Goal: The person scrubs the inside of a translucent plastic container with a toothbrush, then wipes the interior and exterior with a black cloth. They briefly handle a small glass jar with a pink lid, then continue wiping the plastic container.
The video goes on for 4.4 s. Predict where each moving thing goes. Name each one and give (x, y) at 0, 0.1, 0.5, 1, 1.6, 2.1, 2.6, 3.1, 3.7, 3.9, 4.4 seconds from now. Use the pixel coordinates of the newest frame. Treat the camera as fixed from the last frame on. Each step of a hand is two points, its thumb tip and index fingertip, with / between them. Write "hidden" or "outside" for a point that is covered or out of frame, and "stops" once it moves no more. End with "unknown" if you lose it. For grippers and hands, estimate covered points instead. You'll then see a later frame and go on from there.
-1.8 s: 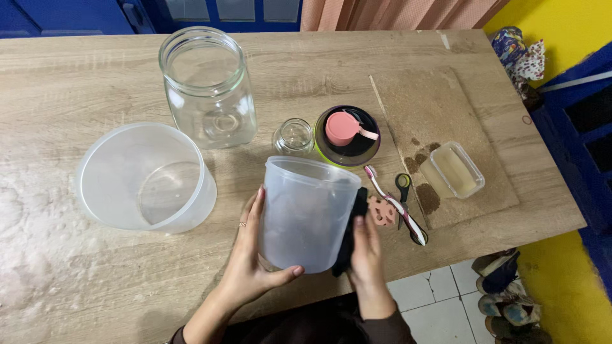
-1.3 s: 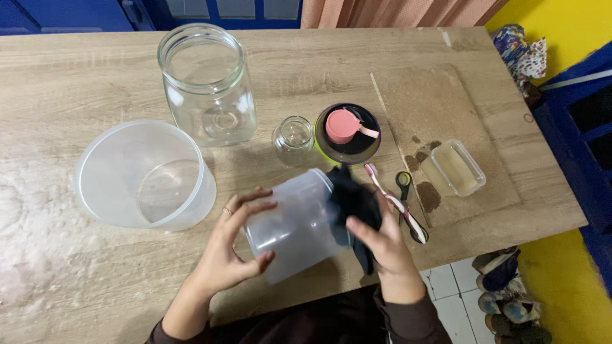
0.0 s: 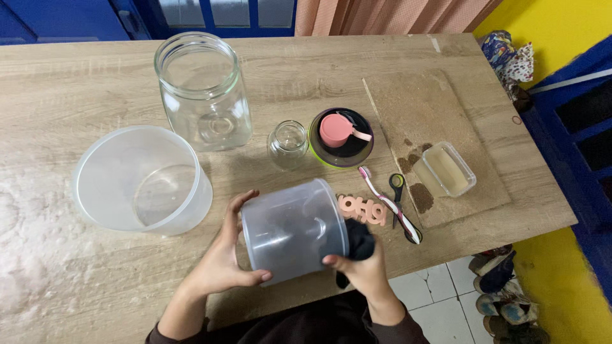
translucent plastic container: (295, 232) (298, 224) (299, 212) (301, 218) (303, 218) (288, 209) (303, 211) (305, 229) (316, 243) (296, 240) (294, 229)
black cloth: (356, 244) (375, 232) (316, 228) (307, 213) (320, 211) (352, 236) (357, 225) (374, 206) (379, 234) (350, 253) (346, 211)
left hand: (271, 274)/(250, 190) (279, 277)/(253, 194) (297, 271)/(261, 196) (294, 268)/(248, 198) (299, 278)/(253, 199) (282, 257)/(233, 191) (287, 274)/(248, 204) (241, 269)/(261, 221) (267, 258)/(243, 201) (303, 292)/(238, 199) (302, 283)/(240, 213)
right hand: (328, 254)/(338, 226) (355, 234)/(360, 225) (295, 262)/(293, 220) (266, 221)/(262, 200) (290, 215)/(290, 190) (369, 221)/(372, 207) (352, 234)/(325, 211) (363, 243)/(324, 225) (376, 250)/(366, 231) (330, 275)/(336, 244) (356, 232)/(322, 216)

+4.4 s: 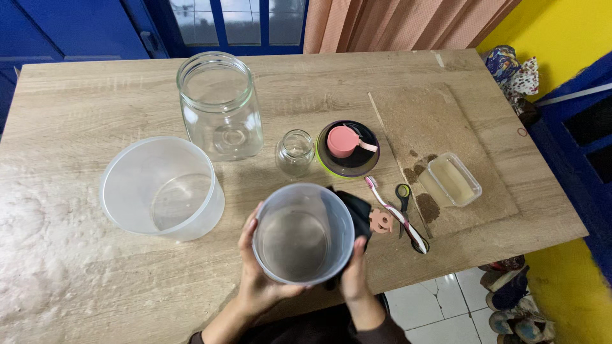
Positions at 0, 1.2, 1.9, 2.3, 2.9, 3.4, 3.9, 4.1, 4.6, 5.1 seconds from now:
translucent plastic container: (303, 235) (328, 289) (306, 252) (304, 254) (302, 242) (315, 241) (326, 244) (324, 243) (321, 239) (322, 235)
black cloth: (355, 220) (329, 222) (361, 236) (352, 248) (418, 249) (366, 238) (289, 240) (285, 238) (286, 215) (286, 212)
left hand: (311, 287)/(253, 217) outside/(260, 270) (307, 285)/(304, 232) (298, 283)/(316, 261) (298, 283)/(275, 240) (310, 273)/(335, 249) (335, 282)/(365, 275) (332, 287)/(359, 267) (322, 272)/(350, 254) (321, 278)/(353, 253)
right hand: (364, 240)/(331, 224) (332, 212)/(308, 214) (360, 242)/(373, 226) (305, 271)/(296, 251) (423, 251)/(418, 237) (312, 256)/(302, 238) (323, 275)/(310, 253) (319, 282)/(307, 260) (305, 250)/(297, 232) (300, 240)/(299, 223)

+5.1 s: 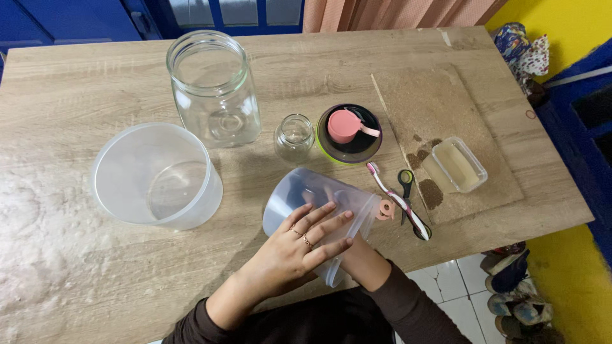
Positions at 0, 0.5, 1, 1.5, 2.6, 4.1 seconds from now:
translucent plastic container: (321, 222) (320, 225) (299, 220) (326, 267) (339, 273) (298, 223)
black cloth: (285, 199) (282, 213) (369, 265) (381, 205) (328, 293) (322, 213)
left hand: (320, 264)/(352, 239) (322, 265)/(346, 254) (296, 267)/(259, 209) (301, 322)/(252, 242) (313, 338)/(245, 275) (293, 239)/(252, 182)
right hand: (300, 227)/(298, 210) (312, 260)/(303, 235) (393, 278)/(370, 252) (389, 233)/(363, 205) (339, 215)/(316, 210) (309, 254)/(325, 210)

